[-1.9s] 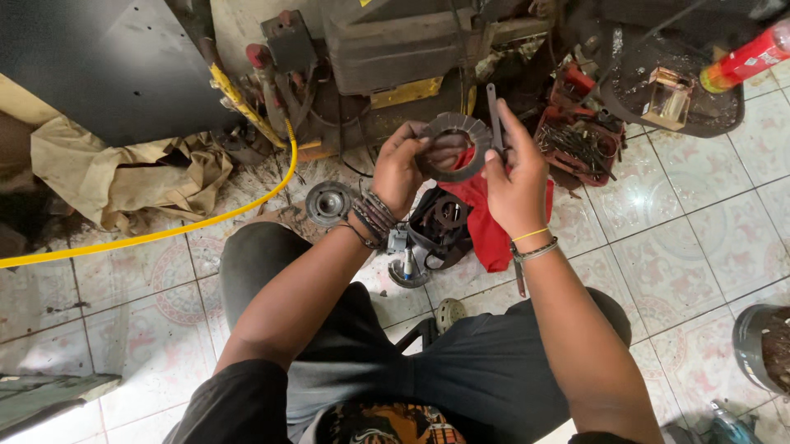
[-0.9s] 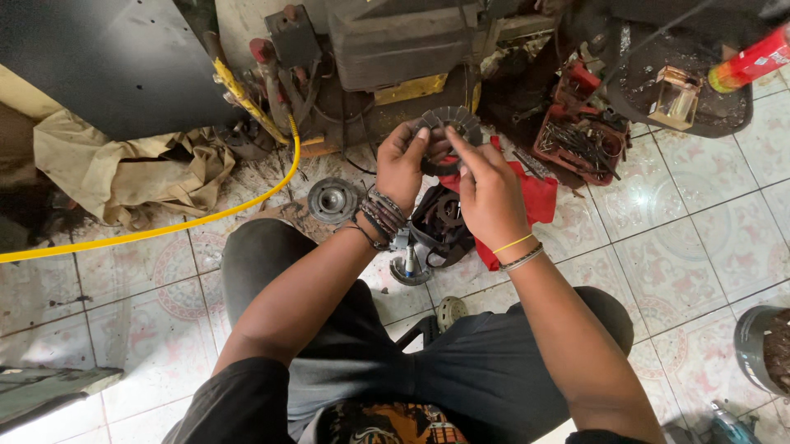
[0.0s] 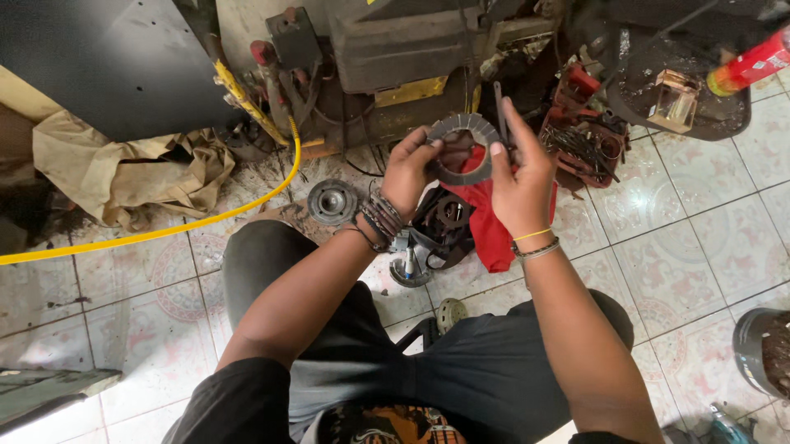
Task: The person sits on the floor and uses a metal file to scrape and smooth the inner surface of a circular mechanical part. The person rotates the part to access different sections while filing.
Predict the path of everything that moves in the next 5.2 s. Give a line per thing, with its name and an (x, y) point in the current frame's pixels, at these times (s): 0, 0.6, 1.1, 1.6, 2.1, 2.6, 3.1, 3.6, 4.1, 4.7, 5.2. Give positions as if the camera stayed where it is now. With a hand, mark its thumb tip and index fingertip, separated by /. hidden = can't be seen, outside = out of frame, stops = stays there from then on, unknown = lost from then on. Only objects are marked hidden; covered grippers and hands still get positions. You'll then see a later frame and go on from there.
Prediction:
dark gray grooved clutch ring: (464, 149) (449, 144) (455, 145) (451, 138) (453, 142) (452, 136) (458, 146) (435, 154) (485, 105) (533, 128) (538, 187)
thin flat metal file blade: (511, 183) (504, 187) (484, 192) (501, 185) (485, 190) (490, 188) (516, 179) (472, 203) (531, 151) (590, 182) (598, 236)
left hand: (438, 142)/(444, 135) (430, 133)/(437, 121) (425, 137)/(432, 129) (426, 133)/(435, 116) (422, 138)/(429, 125) (423, 135)/(431, 121) (434, 138)/(443, 127) (414, 143)/(426, 141) (448, 117)/(440, 138) (474, 157)/(480, 166) (495, 169)/(487, 178)
right hand: (500, 149)/(506, 101) (493, 169)/(475, 123) (467, 178)/(450, 133) (485, 166)/(477, 119) (472, 177)/(452, 129) (476, 173)/(461, 125) (510, 141)/(531, 90) (452, 156)/(454, 169) (514, 109)/(526, 105) (583, 138)/(581, 145) (577, 200)/(577, 195)

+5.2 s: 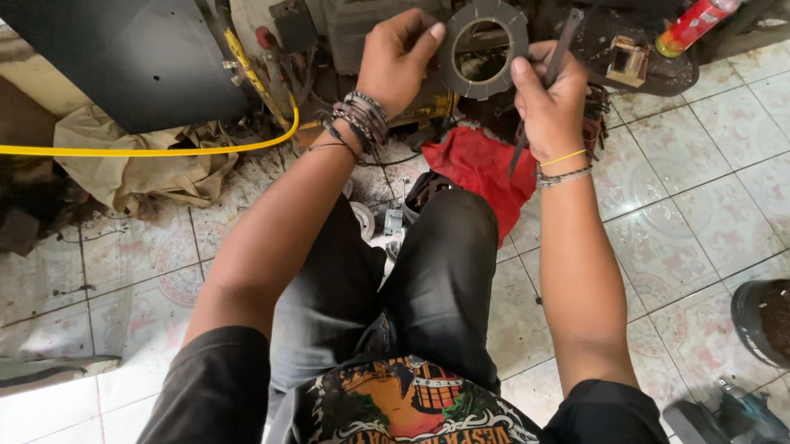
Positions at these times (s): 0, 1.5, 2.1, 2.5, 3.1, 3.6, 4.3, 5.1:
dark gray grooved clutch ring: (483, 49) (465, 171) (475, 174) (478, 170) stops
thin flat metal file blade: (543, 95) (497, 189) (489, 206) (492, 206) stops
left hand: (440, 26)/(438, 45) (466, 152)/(470, 154) (478, 160)/(473, 148) (486, 169)/(478, 147) (487, 166)/(482, 145) (494, 146)/(481, 143) stops
right hand: (517, 58)/(521, 64) (493, 191)/(492, 185) (490, 208)/(486, 195) (492, 207)/(489, 197) (492, 210)/(490, 199) (493, 202)/(489, 221) stops

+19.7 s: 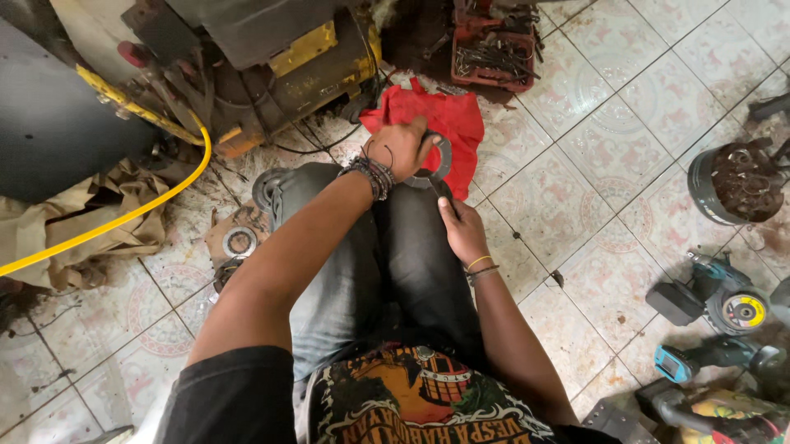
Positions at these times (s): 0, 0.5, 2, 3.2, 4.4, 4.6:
dark gray grooved clutch ring: (422, 159) (422, 155) (423, 155) (421, 154) (411, 124) (389, 109)
thin flat metal file blade: (449, 201) (455, 201) (455, 203) (453, 201) (485, 205) (498, 181)
left hand: (435, 140)/(420, 135) (432, 135)/(416, 132) (432, 134)/(416, 129) (431, 133)/(415, 130) (410, 99)/(397, 103) (369, 93)/(362, 86)
right hand: (443, 202)/(440, 213) (448, 203)/(443, 212) (449, 205)/(444, 215) (446, 202)/(442, 213) (483, 197)/(468, 217) (500, 175)/(483, 183)

